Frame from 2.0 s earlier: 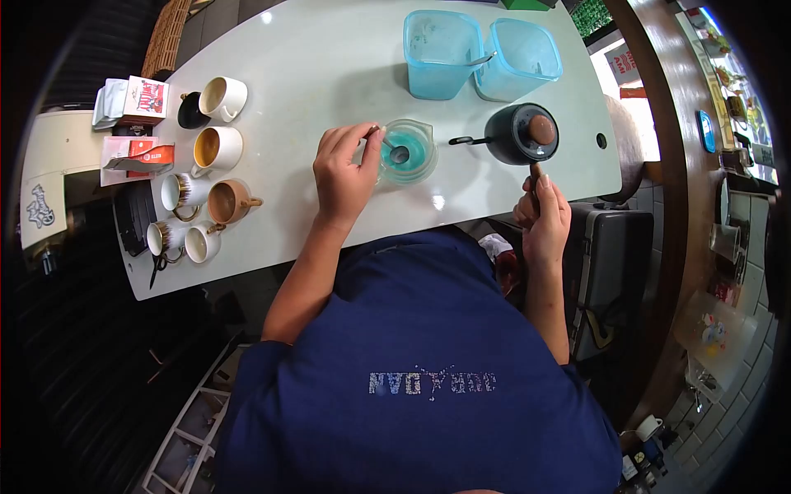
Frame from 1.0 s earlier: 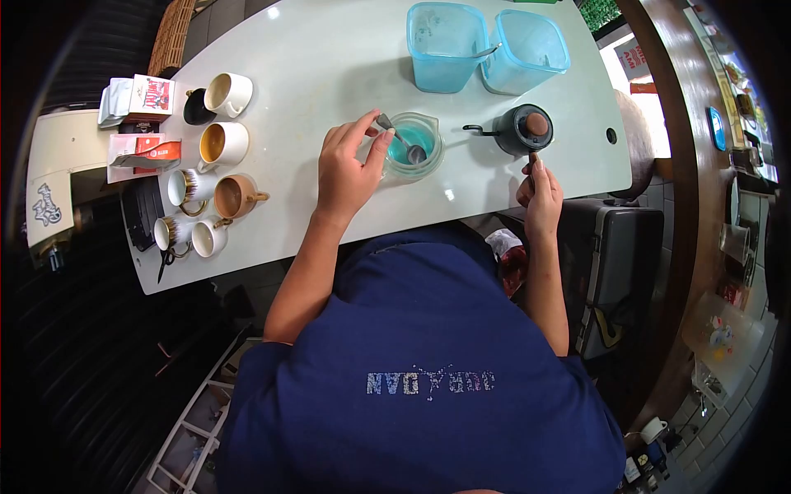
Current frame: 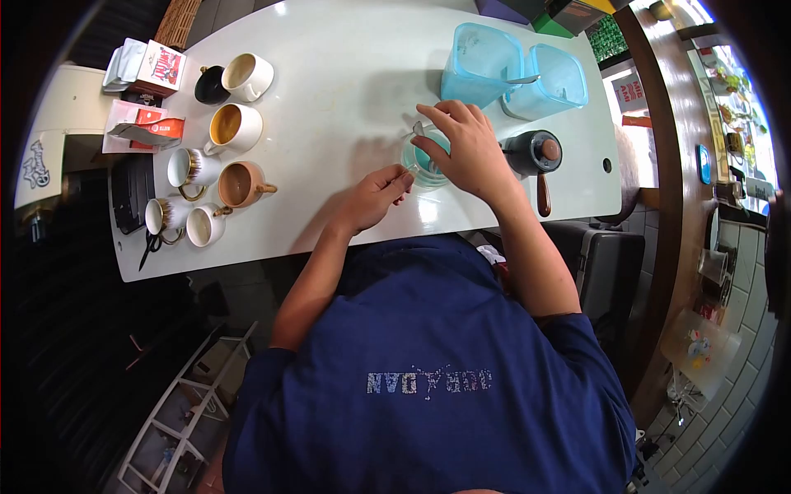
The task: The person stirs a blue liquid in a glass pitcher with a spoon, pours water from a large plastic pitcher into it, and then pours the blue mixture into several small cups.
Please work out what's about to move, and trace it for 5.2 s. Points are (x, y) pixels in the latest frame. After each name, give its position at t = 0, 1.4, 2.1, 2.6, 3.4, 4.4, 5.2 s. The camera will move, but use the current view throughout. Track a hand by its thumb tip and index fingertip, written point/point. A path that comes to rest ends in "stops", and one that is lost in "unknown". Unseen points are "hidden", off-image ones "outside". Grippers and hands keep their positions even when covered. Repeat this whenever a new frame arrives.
small glass pitcher: (425, 158) (398, 135) (402, 140) (402, 144) (410, 150) stops
long metal spoon: (419, 130) (420, 141) (425, 139) (404, 143) (417, 130) (425, 137) (424, 131)
left hand: (408, 172)/(408, 190) (392, 168)/(384, 176) (384, 169)/(384, 183) (370, 166)/(366, 194) (374, 172)/(367, 199) (372, 180)/(377, 197) (373, 183)/(379, 198)
right hand: (423, 132)/(427, 110) (439, 135)/(439, 126) (438, 139)/(434, 129) (421, 144)/(418, 135) (435, 138)/(433, 128) (441, 142)/(440, 132) (440, 140)/(441, 128)

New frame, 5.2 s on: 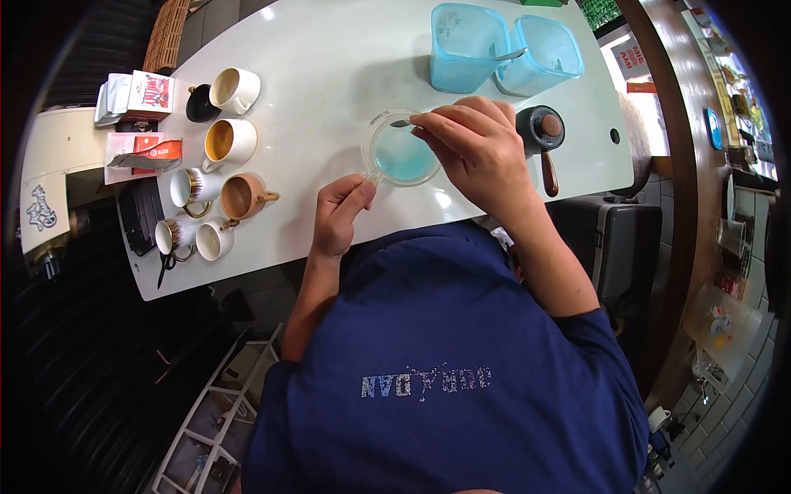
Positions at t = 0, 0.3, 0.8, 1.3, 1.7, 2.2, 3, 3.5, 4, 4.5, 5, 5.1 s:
small glass pitcher: (399, 147) (399, 148) (395, 145) (392, 144) (393, 145) (389, 142) (382, 138) (386, 137) (400, 146) (473, 196) (608, 259) (623, 263)
long metal spoon: (407, 123) (396, 132) (410, 153) (413, 133) (394, 132) (408, 128) (421, 136) (428, 151) (446, 163) (539, 215) (650, 273) (656, 280)
left hand: (365, 182)/(374, 196) (365, 181)/(376, 192) (367, 177)/(374, 191) (368, 174)/(374, 190) (370, 175)/(376, 192) (373, 173)/(377, 191) (380, 176)/(369, 195) (368, 163)/(366, 184) (377, 168)/(365, 190) (442, 208)/(429, 227) (588, 265)/(575, 277) (606, 267)/(593, 278)
right hand: (424, 131)/(423, 119) (419, 142)/(410, 130) (424, 143)/(419, 135) (423, 133)/(419, 123) (412, 134)/(410, 125) (427, 143)/(421, 132) (444, 132)/(450, 126) (452, 169)/(456, 157) (478, 174)/(485, 164) (575, 223)/(579, 213) (670, 283)/(673, 271) (675, 291)/(678, 279)

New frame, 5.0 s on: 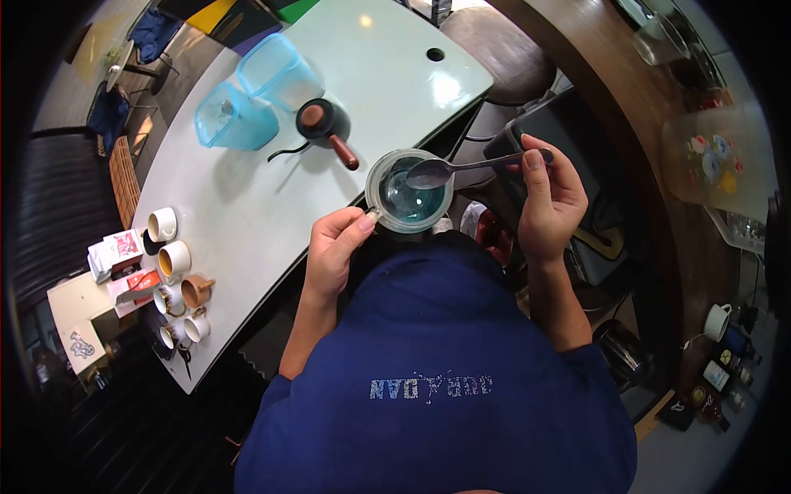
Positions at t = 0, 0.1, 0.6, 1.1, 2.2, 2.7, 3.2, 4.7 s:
small glass pitcher: (409, 190) (435, 180) (449, 178) (379, 188) (303, 193) (295, 181) (294, 156) (505, 121)
long metal spoon: (477, 165) (497, 167) (502, 174) (468, 113) (396, 115) (396, 117) (395, 118) (371, 101)
left hand: (367, 217)/(369, 236) (393, 204)/(392, 225) (414, 189)/(409, 211) (344, 206)/(347, 225) (274, 230)/(285, 243) (261, 218)/(268, 240) (252, 193)/(263, 208) (447, 130)/(438, 160)
right hand: (530, 153)/(526, 133) (555, 158)/(552, 139) (547, 170)/(550, 158) (492, 126)/(490, 119) (398, 126)/(403, 118) (398, 128)/(402, 122) (401, 126)/(405, 117) (767, 229)/(745, 235)

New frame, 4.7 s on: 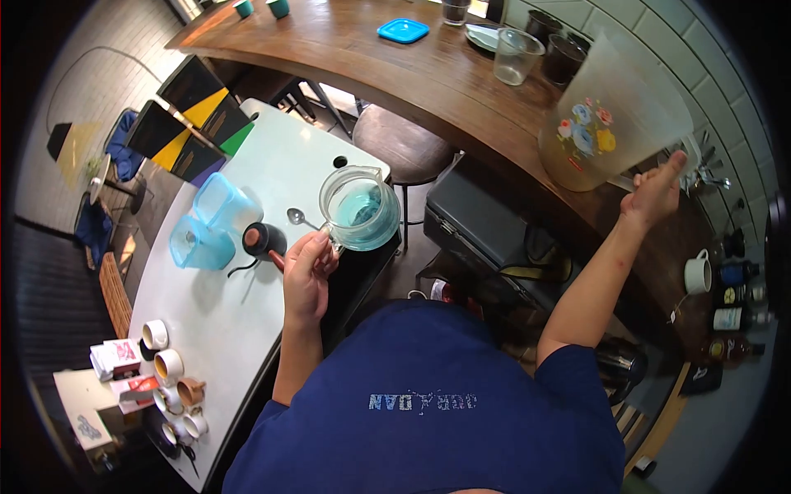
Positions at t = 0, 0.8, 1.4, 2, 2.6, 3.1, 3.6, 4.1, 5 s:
small glass pitcher: (360, 207) (309, 196) (258, 209) (260, 214) (256, 217) (259, 214) (269, 215) (270, 218) (275, 218)
large plastic pitcher with flower print: (612, 117) (598, 123) (443, 110) (384, 114) (343, 135) (343, 138) (347, 143) (348, 148) (345, 155)
left hand: (317, 230)/(318, 253) (274, 219)/(284, 237) (225, 223)/(236, 249) (240, 229)/(248, 252) (242, 224)/(247, 252) (247, 220)/(252, 247) (255, 223)/(261, 246) stops
right hand: (679, 146)/(658, 172) (711, 163)/(688, 138) (599, 52)/(557, 49) (498, 3)/(488, 35) (432, 8)/(491, 54) (432, 15)/(480, 52) (437, 21)/(481, 59) (441, 27)/(483, 63) (439, 32)/(482, 71)

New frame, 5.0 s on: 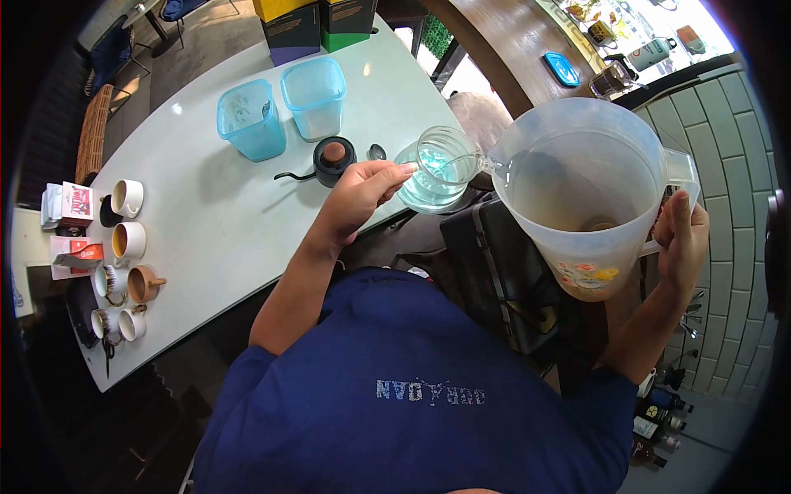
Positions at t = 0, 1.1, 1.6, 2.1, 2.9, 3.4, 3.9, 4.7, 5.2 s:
small glass pitcher: (439, 169) (439, 180) (439, 187) (438, 186) (439, 188) (439, 188) (440, 188) (446, 190) (450, 191)
large plastic pitcher with flower print: (583, 194) hidden hidden (580, 210) (583, 213) (581, 212) (582, 213) (584, 214) (585, 220)
left hand: (410, 163)/(394, 191) (412, 175)/(391, 199) stops

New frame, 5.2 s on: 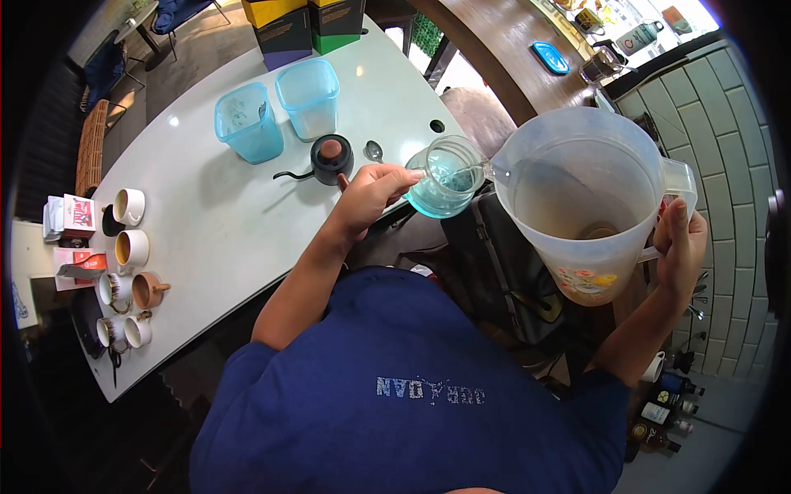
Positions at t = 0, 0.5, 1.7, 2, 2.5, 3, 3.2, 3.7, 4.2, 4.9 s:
small glass pitcher: (445, 177) (464, 165) (514, 173) (512, 191) (412, 199) (225, 256) (186, 264) (163, 251) (173, 236) (182, 256)
long metal spoon: (376, 154) (376, 154) (376, 154) (376, 154) (376, 154) (389, 167) (393, 169) (427, 151) (291, 113) (175, 244)
large plastic pitcher with flower print: (582, 201) (617, 214) (664, 240) stops
left hand: (418, 169)/(397, 190) (430, 156)/(410, 177) (482, 162)/(460, 180) (479, 181)/(462, 202) (368, 216)/(358, 243) (200, 283)/(201, 305) (170, 292)/(175, 313) (146, 278)/(153, 301) (155, 264)/(163, 290) (174, 275)/(181, 297)
right hand: (678, 196)/(666, 221) (696, 246)/(678, 229) (701, 292)/(680, 297) (698, 290)/(678, 293) (627, 243)/(631, 244) (394, 180)/(410, 180) (397, 179)/(409, 184) (445, 135)/(451, 140) (354, 94)/(336, 86) (176, 239)/(173, 235)

